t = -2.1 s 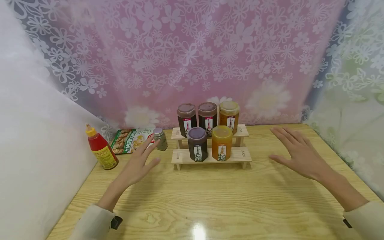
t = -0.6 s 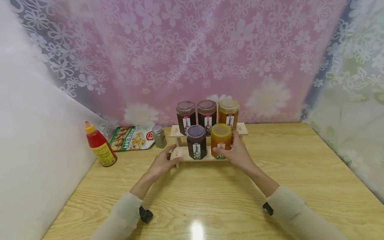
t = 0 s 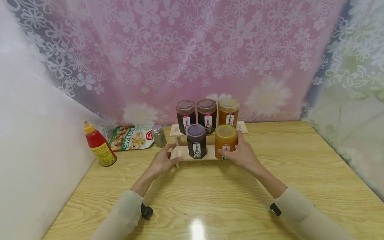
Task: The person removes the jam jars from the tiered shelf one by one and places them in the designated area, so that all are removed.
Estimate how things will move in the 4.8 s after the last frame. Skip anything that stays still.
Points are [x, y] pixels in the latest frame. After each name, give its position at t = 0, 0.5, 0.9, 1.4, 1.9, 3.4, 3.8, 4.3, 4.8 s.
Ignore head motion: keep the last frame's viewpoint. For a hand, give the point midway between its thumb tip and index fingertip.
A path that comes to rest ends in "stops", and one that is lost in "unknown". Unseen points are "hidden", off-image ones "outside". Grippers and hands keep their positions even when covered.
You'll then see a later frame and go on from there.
orange jam jar with yellow lid: [226, 142] [233, 145] [244, 146] [256, 144] [270, 143] [290, 138] [291, 137] [293, 138] [294, 140]
right hand: [228, 141] [235, 143] [246, 145] [258, 143] [271, 140] [294, 135] [295, 134] [296, 131] [304, 119]

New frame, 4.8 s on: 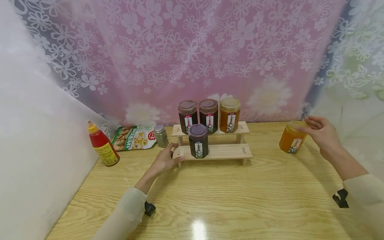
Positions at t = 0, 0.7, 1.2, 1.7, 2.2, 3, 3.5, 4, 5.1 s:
dark jam jar with purple lid: [199, 141] [199, 141] [199, 141] [199, 141] [199, 141] [198, 140] [199, 141] [208, 143] [258, 138]
right hand: [305, 119] [277, 127] [249, 140] [229, 141] [213, 144] [201, 143] [201, 143] [210, 145] [258, 138]

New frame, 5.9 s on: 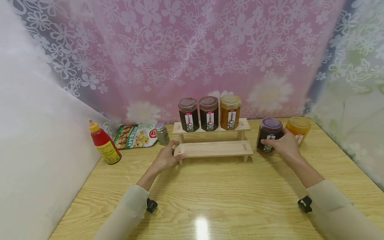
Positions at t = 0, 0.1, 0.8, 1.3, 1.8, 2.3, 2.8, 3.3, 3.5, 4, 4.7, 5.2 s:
amber jam jar with pale lid: [230, 112] [230, 112] [230, 112] [230, 112] [230, 112] [230, 112] [230, 112] [230, 113] [230, 113] [232, 114] [237, 122] [247, 127]
right hand: [271, 134] [272, 135] [272, 134] [271, 132] [273, 122] [261, 112] [241, 112] [232, 112] [232, 111] [235, 113] [239, 119] [249, 124]

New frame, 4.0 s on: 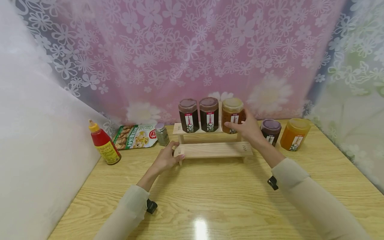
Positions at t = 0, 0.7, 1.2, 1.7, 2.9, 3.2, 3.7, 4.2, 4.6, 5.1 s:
amber jam jar with pale lid: [232, 115] [237, 123] [248, 128] [261, 138] [297, 152] [303, 152] [307, 151] stops
right hand: [235, 114] [239, 120] [249, 125] [263, 135] [299, 152] [304, 153] [306, 152] [305, 149] [311, 137] [309, 127]

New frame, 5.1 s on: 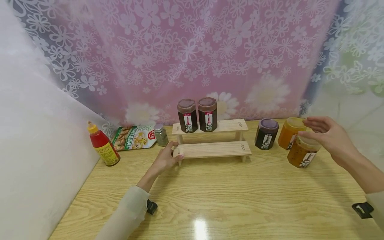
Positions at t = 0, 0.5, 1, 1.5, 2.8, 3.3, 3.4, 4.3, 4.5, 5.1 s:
dark red jam jar: [208, 115] [208, 115] [208, 115] [208, 115] [209, 115] [217, 120] [219, 121] [239, 127] [245, 130] [265, 140]
right hand: [305, 126] [278, 120] [252, 121] [231, 121] [211, 115] [219, 121] [221, 122] [240, 126] [246, 129] [265, 137]

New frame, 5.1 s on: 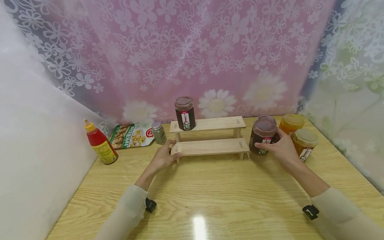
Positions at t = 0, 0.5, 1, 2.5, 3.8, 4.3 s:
dark red jam jar: [262, 137] [267, 145] [270, 146] stops
right hand: [262, 134] [269, 142] [272, 143] [275, 129] [217, 117] [199, 116]

